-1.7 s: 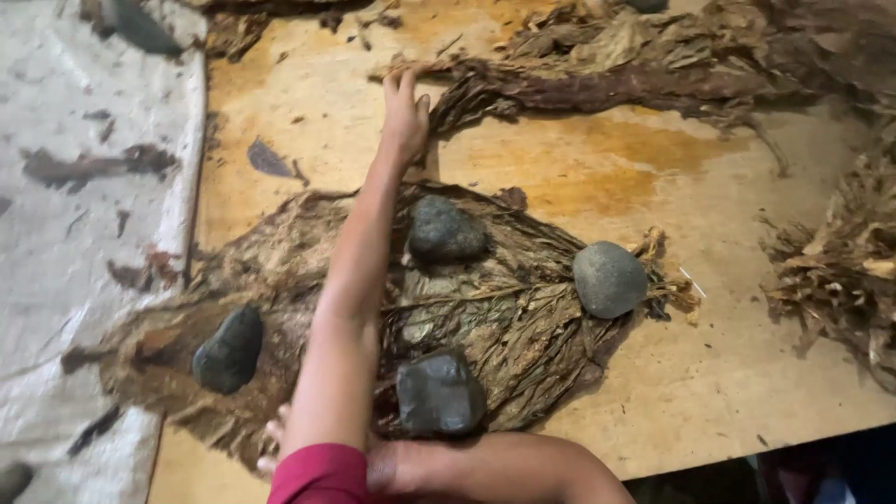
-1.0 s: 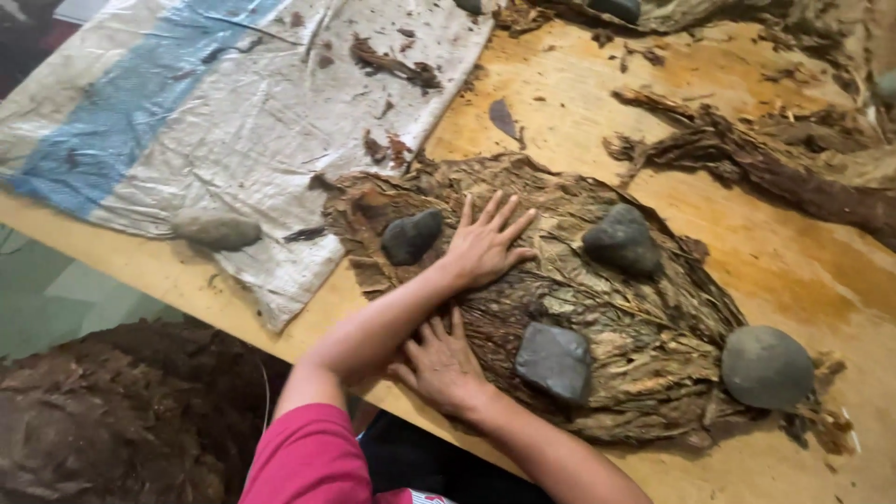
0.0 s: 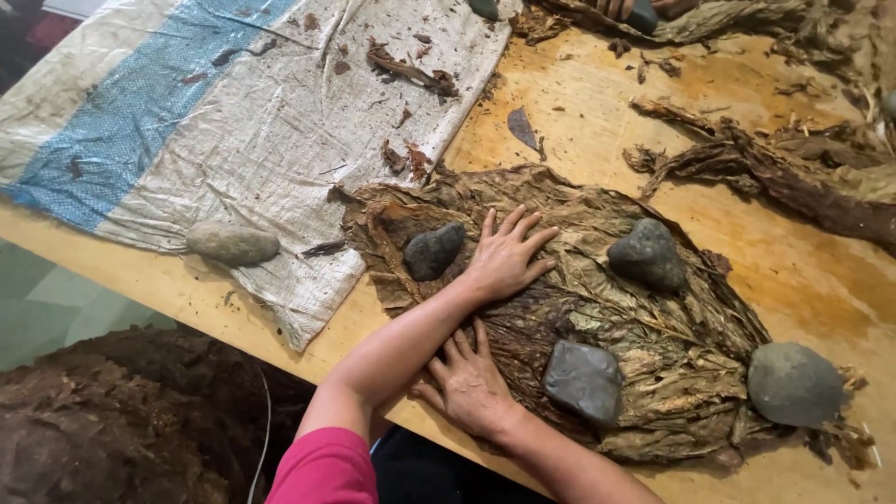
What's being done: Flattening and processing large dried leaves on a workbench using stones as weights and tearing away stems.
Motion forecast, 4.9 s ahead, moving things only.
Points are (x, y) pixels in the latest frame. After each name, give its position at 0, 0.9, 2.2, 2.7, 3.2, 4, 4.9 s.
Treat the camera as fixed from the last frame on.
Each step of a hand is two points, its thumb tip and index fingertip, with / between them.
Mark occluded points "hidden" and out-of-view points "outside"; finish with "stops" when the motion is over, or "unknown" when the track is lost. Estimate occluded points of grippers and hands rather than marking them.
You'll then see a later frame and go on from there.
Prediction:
left hand: (559, 261)/(560, 228) (557, 259)/(559, 228) (553, 263)/(557, 231) (561, 261)/(564, 228) (559, 260)/(563, 228) (550, 261)/(554, 229) (582, 229)/(569, 171)

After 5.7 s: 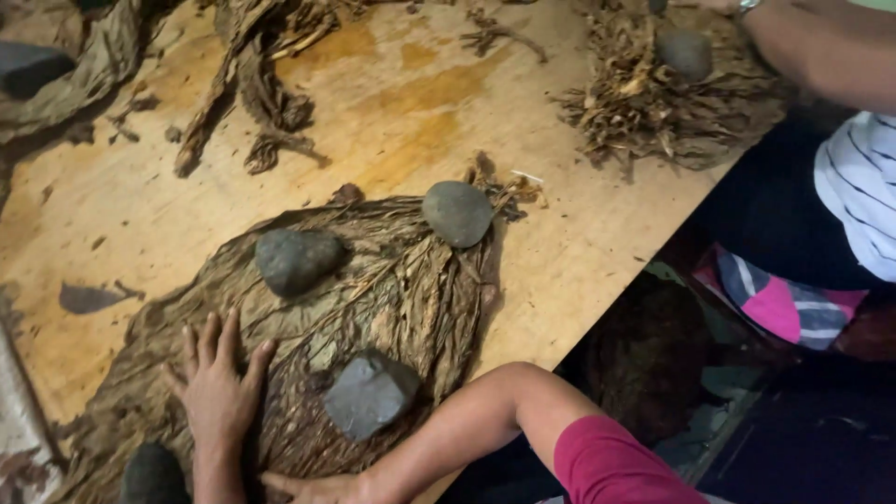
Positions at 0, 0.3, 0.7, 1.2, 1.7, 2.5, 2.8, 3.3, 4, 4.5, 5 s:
long dried tobacco leaf: (228, 77) (228, 77) (228, 77) (228, 77) (228, 77) (219, 34) (189, 199) (136, 279) (77, 463) (238, 275) (265, 256)
left hand: (272, 344)/(237, 311) (270, 347)/(237, 317) (265, 352)/(239, 329) (253, 344)/(220, 319) (255, 343)/(225, 319) (248, 343)/(221, 317) (260, 348)/(229, 318) (256, 349)/(218, 320) outside (102, 346)/(122, 337) (218, 302)/(208, 282)

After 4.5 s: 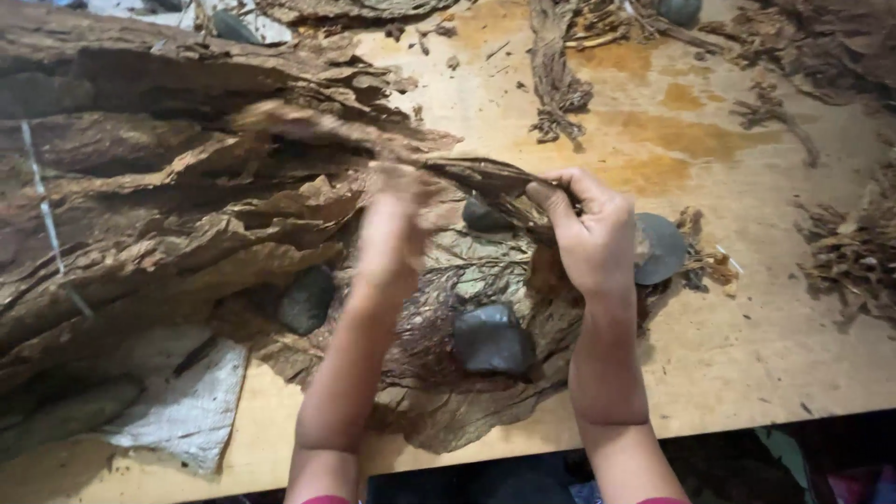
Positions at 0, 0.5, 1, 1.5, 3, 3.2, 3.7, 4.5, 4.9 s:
long dried tobacco leaf: (490, 185) (504, 184) (489, 216) (514, 218) (423, 209) (465, 241) (503, 267) (458, 281) (453, 268)
left hand: (423, 172)/(424, 175) (482, 194)/(474, 176) (456, 199)/(461, 173) (465, 190)/(448, 167) (324, 174)/(324, 155) (408, 227)/(403, 194) (477, 276)/(477, 248) (435, 231)/(436, 200) (384, 194)/(392, 185)
right hand: (525, 188)/(528, 190) (563, 146)/(556, 169) (488, 213)/(505, 160) (536, 161)/(537, 162) (563, 267)/(559, 224) (578, 262)/(545, 161) (487, 270)/(529, 173) (449, 247)/(461, 197) (505, 196)/(497, 198)

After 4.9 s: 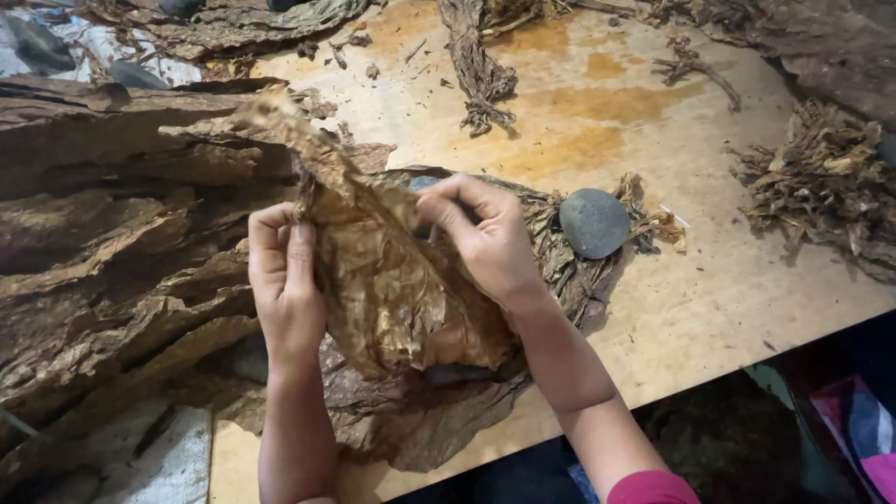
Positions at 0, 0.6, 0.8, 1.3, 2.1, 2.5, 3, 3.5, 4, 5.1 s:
round grey stone: (594, 223) (594, 223) (594, 223) (594, 223) (594, 223) (594, 223) (594, 223) (620, 228) (620, 228) (693, 188)
long dried tobacco leaf: (392, 280) (424, 258) (530, 226) (582, 273) (369, 306) (419, 281) (397, 291) (407, 291) stops
left hand: (297, 223)/(304, 212) (398, 304)/(344, 198) (476, 335)/(449, 211) (418, 247)/(442, 225) (210, 295)/(181, 270) (381, 244)/(389, 200) (550, 225)/(545, 211) (539, 172)/(538, 167) (560, 233)/(575, 209) (572, 271)/(579, 224)
right hand: (416, 202)/(409, 205) (398, 236)/(399, 218) (593, 236)/(593, 216) (680, 216)/(672, 181) (534, 206)/(556, 189) (507, 249)/(515, 247) (539, 232)/(547, 226) (581, 261)/(621, 209) (575, 257)/(620, 208) (653, 204)/(738, 180)

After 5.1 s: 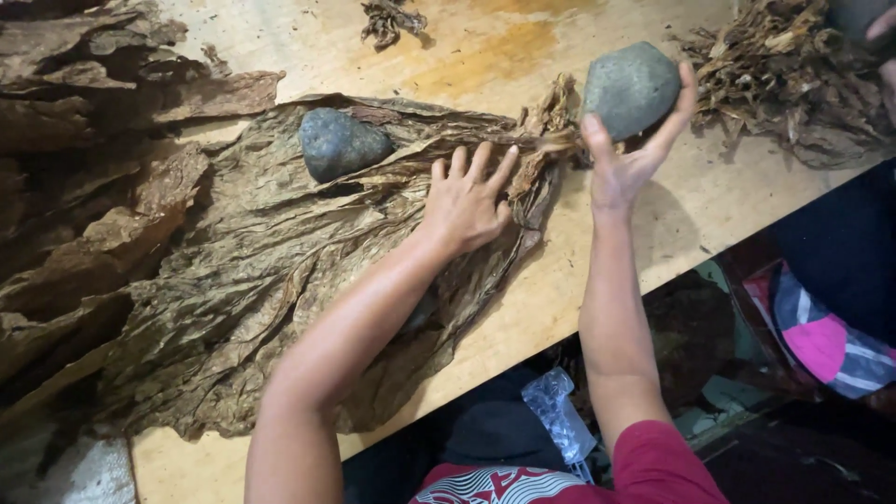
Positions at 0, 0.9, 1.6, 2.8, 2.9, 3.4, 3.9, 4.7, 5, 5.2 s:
round grey stone: (631, 90) (611, 110) (577, 120) (541, 144) stops
dark triangular stone: (340, 144) (340, 144) (340, 144) (340, 144) (340, 144) (340, 144) (340, 144) (342, 88) (370, 108) (353, 158)
left hand: (511, 203)/(514, 147) (508, 204)/(502, 145) (508, 216)/(490, 133) (338, 192)/(318, 191) (343, 203)/(329, 199) (307, 144)/(303, 147) (324, 157)/(315, 145) (313, 162)/(301, 143) (301, 152)/(293, 147) (318, 155)/(310, 147)
right hand: (590, 114)/(681, 74) (614, 136)/(658, 70) (579, 121)/(609, 81) (431, 168)/(428, 162) (403, 160)/(397, 147) (385, 108)/(388, 121) (343, 131)/(333, 109) (332, 128)/(323, 38) (386, 156)/(338, 60) (363, 201)/(305, 120)

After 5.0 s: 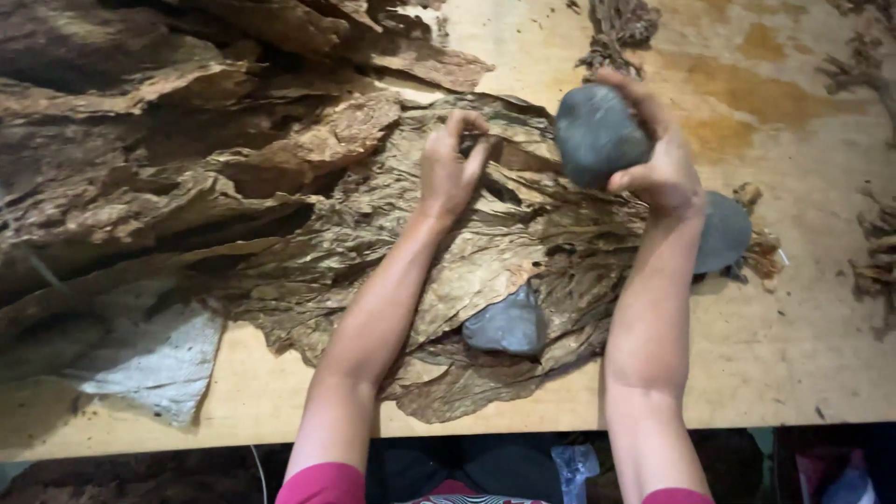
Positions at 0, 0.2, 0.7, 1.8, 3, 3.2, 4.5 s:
dark triangular stone: (601, 134) (551, 169) (535, 144) stops
dark square stone: (505, 323) (505, 323) (505, 323) (505, 323) (513, 310) (594, 341) (527, 330)
long dried tobacco leaf: (469, 238) (473, 239) (469, 238) (458, 235) (449, 236) (456, 237) (450, 254)
left hand: (488, 139)/(487, 132) (500, 148)/(500, 139) (498, 157)/(502, 119) (457, 115)/(453, 106) (458, 319)/(470, 276) (457, 301)/(474, 274) (517, 411)/(512, 417)
right hand: (607, 186)/(603, 81) (553, 214)/(536, 118) (524, 188)/(528, 97) (524, 193)/(542, 137) (494, 355)/(525, 305) (561, 392)/(623, 321) (504, 362)/(537, 319)

